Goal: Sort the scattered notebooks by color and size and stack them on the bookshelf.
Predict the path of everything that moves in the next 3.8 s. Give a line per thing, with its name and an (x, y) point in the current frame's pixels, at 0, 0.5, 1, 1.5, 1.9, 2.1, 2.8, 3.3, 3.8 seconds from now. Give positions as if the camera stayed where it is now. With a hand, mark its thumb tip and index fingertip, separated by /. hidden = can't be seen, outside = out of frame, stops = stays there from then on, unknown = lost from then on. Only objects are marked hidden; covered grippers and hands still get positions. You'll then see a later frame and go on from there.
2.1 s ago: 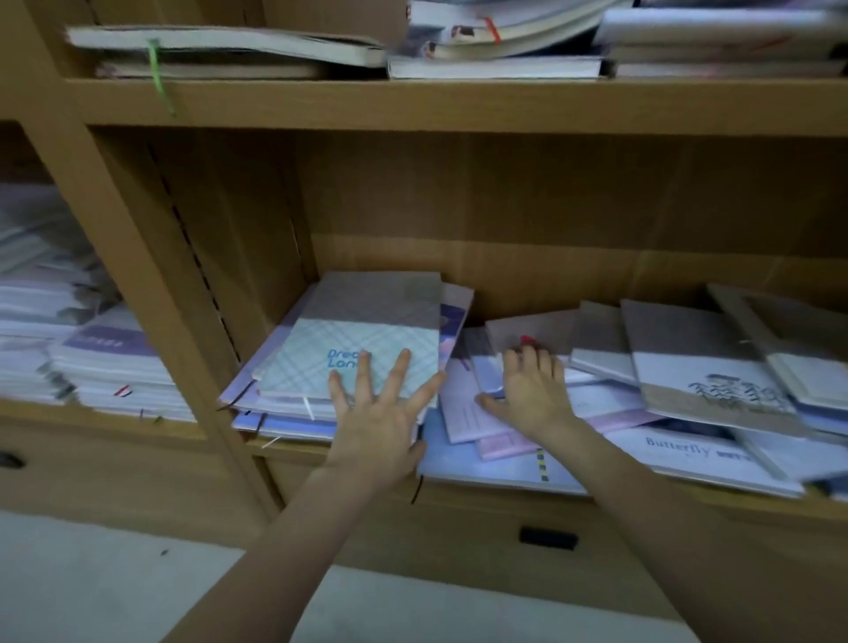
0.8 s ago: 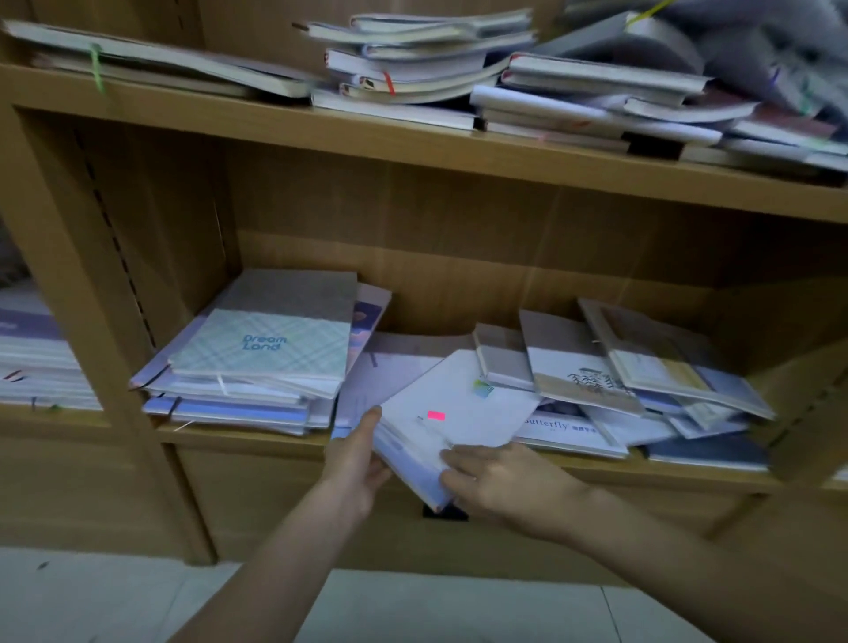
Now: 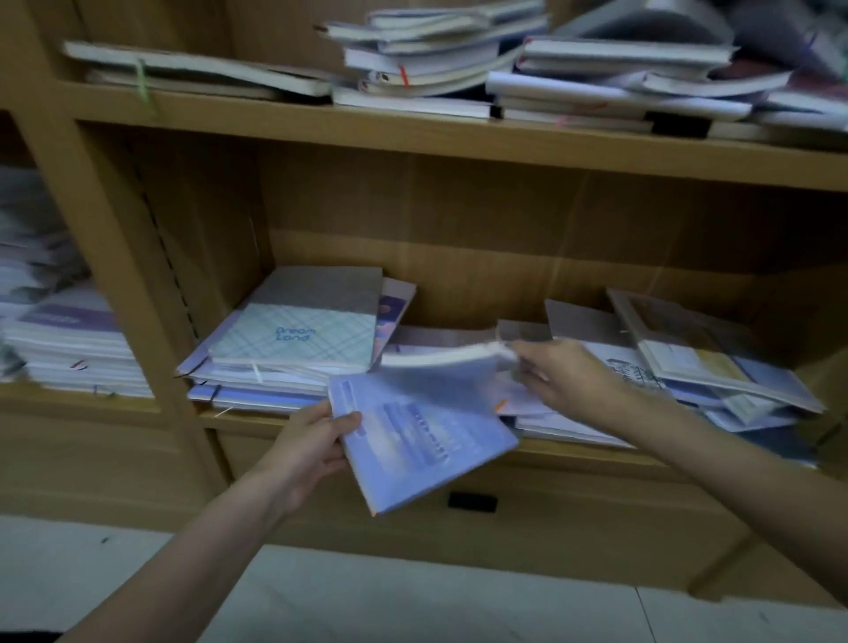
white notebook with color grid: (444, 361) (495, 328) outside outside outside outside outside outside (331, 34)
small periwinkle blue notebook: (421, 437) (325, 373) (294, 34) outside outside outside outside outside outside
left hand: (362, 415)/(369, 404) (307, 294)/(323, 288) outside outside outside outside outside outside outside/(242, 0)
right hand: (516, 368)/(505, 370) (521, 265)/(502, 258) outside outside/(471, 14) outside outside outside (347, 74)/(328, 6) (372, 51)/outside

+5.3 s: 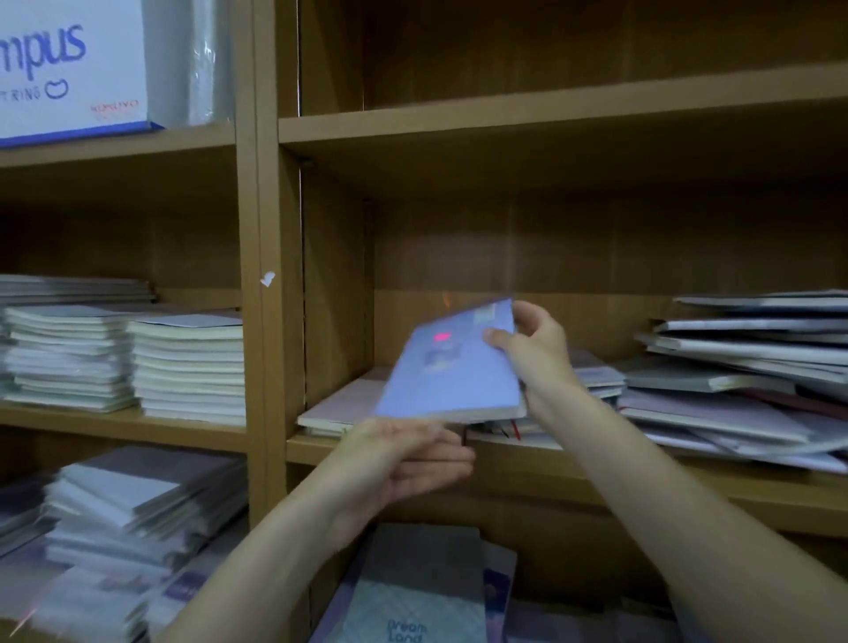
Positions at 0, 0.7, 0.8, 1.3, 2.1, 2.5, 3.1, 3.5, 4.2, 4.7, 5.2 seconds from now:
white notebook with color grid: (477, 416) (477, 416) (436, 423) (459, 366) (477, 329) (392, 394) (396, 398) stops
small periwinkle blue notebook: (453, 365) (438, 387) (439, 386) (460, 351) (496, 308) (393, 379) stops
pale pink notebook: (347, 403) (347, 403) (347, 403) (399, 402) (390, 354) (331, 443) hidden outside outside outside outside
left hand: (440, 425)/(459, 430) (404, 429)/(396, 396) (383, 439)/(372, 399) (393, 430)/(396, 407) (326, 362)/(341, 343) (232, 437)/(268, 399) (96, 439)/(126, 387) (474, 606)/(471, 595) outside outside outside/(442, 636)
right hand: (484, 337)/(504, 309) (479, 400)/(446, 370) (479, 402)/(458, 385) (486, 360)/(478, 332) (512, 325)/(518, 304) (426, 390)/(411, 372) (402, 473)/(362, 504) outside outside outside outside

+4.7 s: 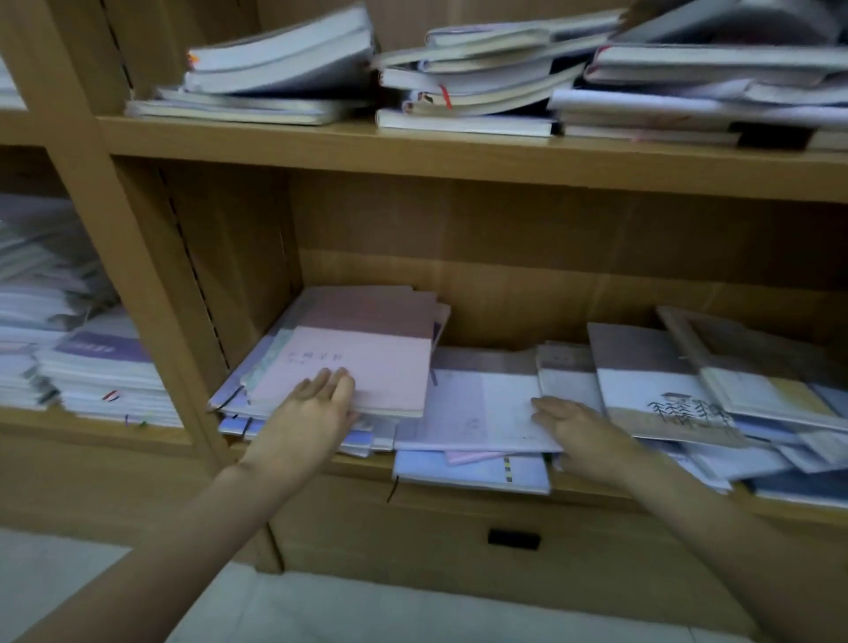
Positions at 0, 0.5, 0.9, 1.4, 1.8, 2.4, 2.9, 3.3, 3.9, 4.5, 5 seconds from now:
pale pink notebook: (351, 355) (348, 352) (254, 359) (254, 359) (254, 359) (254, 359) (254, 359) (254, 359) hidden hidden hidden
white and lavender notebook: (484, 400) (485, 388) (557, 359) (399, 357) (386, 372) (345, 336) (342, 349) (342, 349) (342, 349) (342, 349) (232, 378)
pink-spined Free Verse notebook: (474, 457) (474, 457) (474, 457) (474, 457) (474, 457) (474, 457) (474, 457) (476, 385) (461, 307) (403, 404) (338, 364)
left hand: (337, 426)/(335, 386) (377, 393)/(359, 360) (344, 466)/(338, 400) (292, 445)/(302, 380) (285, 468)/(312, 397) (273, 393)/(259, 344) (384, 409)/(390, 356) (317, 390)/(346, 349) (294, 459)/(327, 399) (263, 431)/(241, 374) (242, 388)/(252, 379)
right hand: (550, 446)/(525, 403) (560, 402)/(544, 407) (661, 318)/(667, 302) (437, 451)/(411, 414) (449, 372)/(463, 362) (418, 346)/(416, 346) (584, 497)/(553, 439) (535, 401)/(515, 382) (527, 291)/(537, 307) (428, 394)/(444, 398) (396, 344)/(408, 337)

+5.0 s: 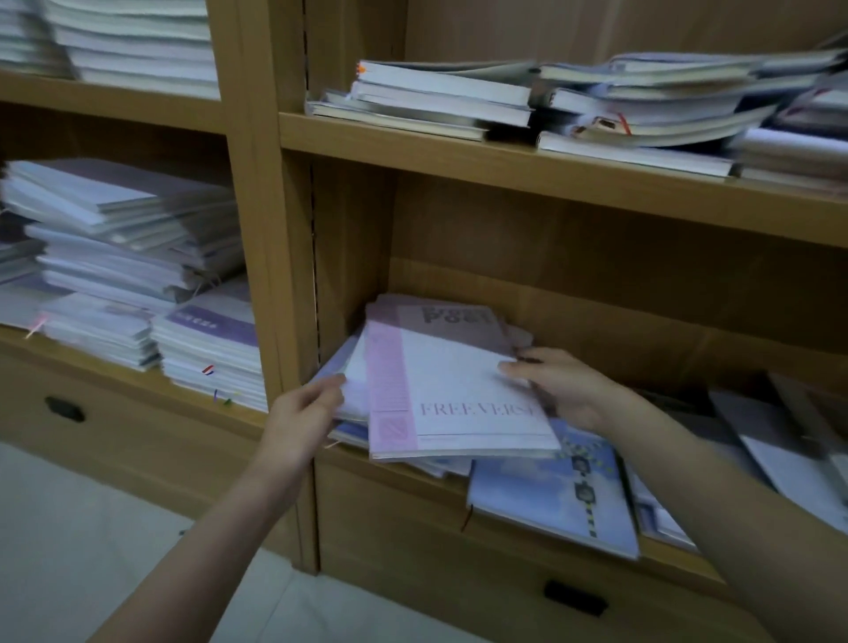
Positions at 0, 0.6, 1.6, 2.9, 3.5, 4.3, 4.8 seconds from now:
white and lavender notebook: (356, 378) (675, 518) hidden hidden hidden hidden hidden
pink-spined Free Verse notebook: (453, 381) (658, 431) (565, 379) stops
white notebook with tree drawing: (775, 451) hidden (846, 497) (599, 463) (587, 497) (576, 347) outside
gray notebook with purple ribbon: (709, 437) hidden (737, 482) (587, 545) (592, 604) hidden hidden
left hand: (343, 386)/(350, 378) (597, 449)/(592, 439) (678, 524)/(689, 476) (529, 427)/(517, 422) (581, 491)/(522, 417) (522, 262)/(495, 136) outside
right hand: (495, 367)/(502, 362) (733, 453)/(738, 436) (821, 574)/(809, 504) (607, 525)/(588, 488) (615, 590)/(651, 469) (640, 425)/(788, 248) outside

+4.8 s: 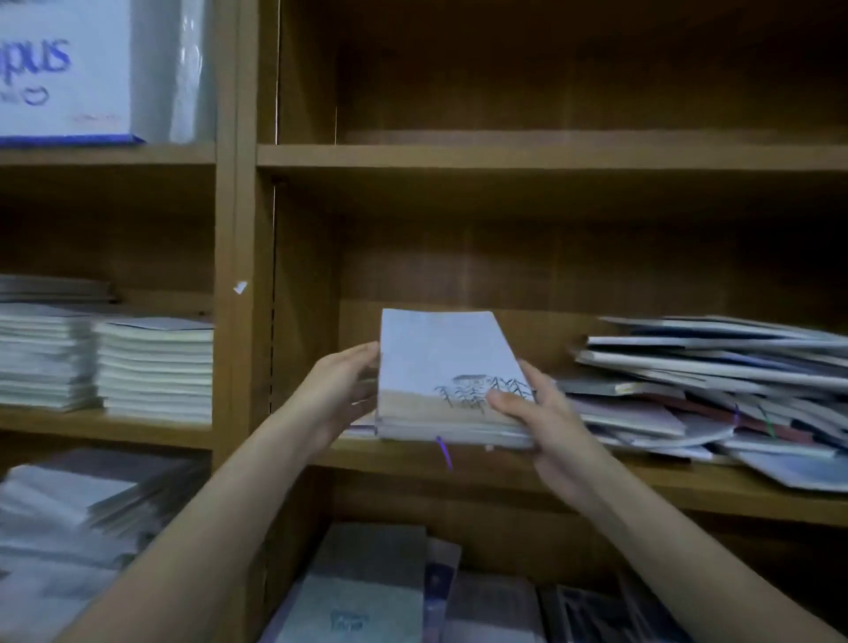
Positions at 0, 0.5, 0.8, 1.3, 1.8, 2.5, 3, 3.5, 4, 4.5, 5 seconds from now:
white notebook with color grid: (350, 418) (350, 418) (350, 418) (350, 418) (350, 418) (350, 418) (350, 418) (350, 418) (339, 371) (352, 412) (352, 412)
small periwinkle blue notebook: (353, 398) (353, 398) (353, 398) (353, 398) (353, 398) (353, 398) (353, 398) (353, 398) (339, 360) (357, 401) (357, 401)
white notebook with tree drawing: (448, 371) (455, 340) (446, 361) (434, 365) (365, 373) (366, 354) (489, 371) (478, 376) stops
gray notebook with purple ribbon: (448, 434) (447, 341) (433, 359) (420, 370) (349, 374) (332, 374) (332, 374) (332, 374) (335, 352) (364, 380) (364, 380)
left hand: (382, 345)/(394, 348) (347, 414)/(341, 383) (329, 423)/(312, 385) (323, 421)/(302, 357) (311, 416)/(275, 365) (295, 407)/(302, 372) (315, 424)/(301, 384) (301, 451)/(251, 393) (284, 444)/(255, 395) (279, 438)/(261, 398) (450, 399)/(444, 368)
right hand: (482, 396)/(485, 358) (475, 344)/(476, 347) (470, 358)/(469, 356) (456, 360)/(462, 358) (384, 362)/(405, 356) (405, 344)/(398, 342) (511, 375)/(525, 364) (340, 420)/(343, 377) (358, 365)/(363, 342) (382, 368)/(376, 347) (623, 380)/(622, 335)

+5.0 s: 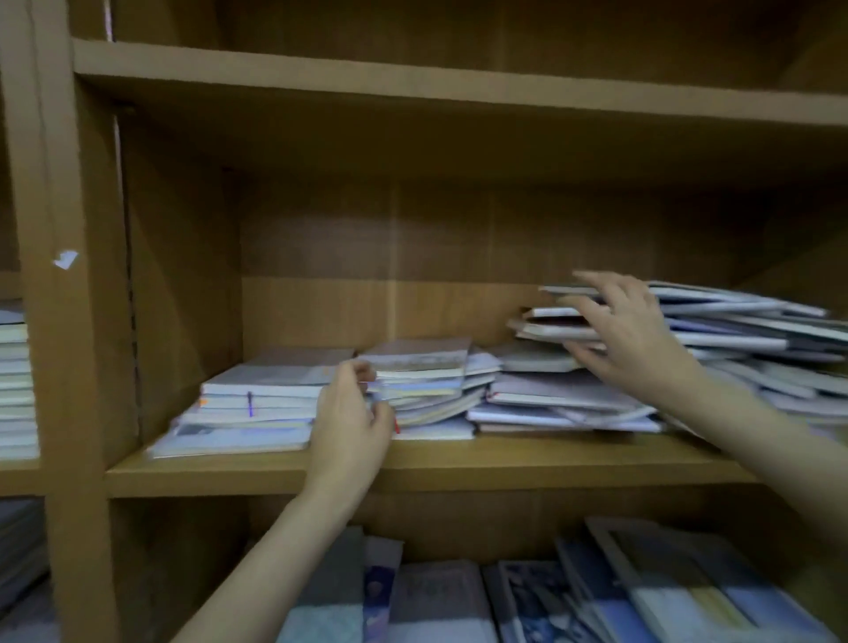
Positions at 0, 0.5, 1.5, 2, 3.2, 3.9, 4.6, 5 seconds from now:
large dark purple notebook: (656, 293) (625, 289) (631, 287) (642, 311) (683, 630) outside outside outside
large light blue notebook: (676, 338) (676, 338) (678, 331) (693, 370) (694, 445) outside outside outside
left hand: (380, 392)/(371, 355) (579, 331)/(582, 297) (574, 329)/(566, 290) (472, 362)/(480, 373) outside/(547, 557) outside outside outside
right hand: (569, 354)/(566, 306) (660, 294)/(655, 285) (661, 294)/(663, 308) (728, 373)/(686, 322) outside/(745, 524) outside outside outside

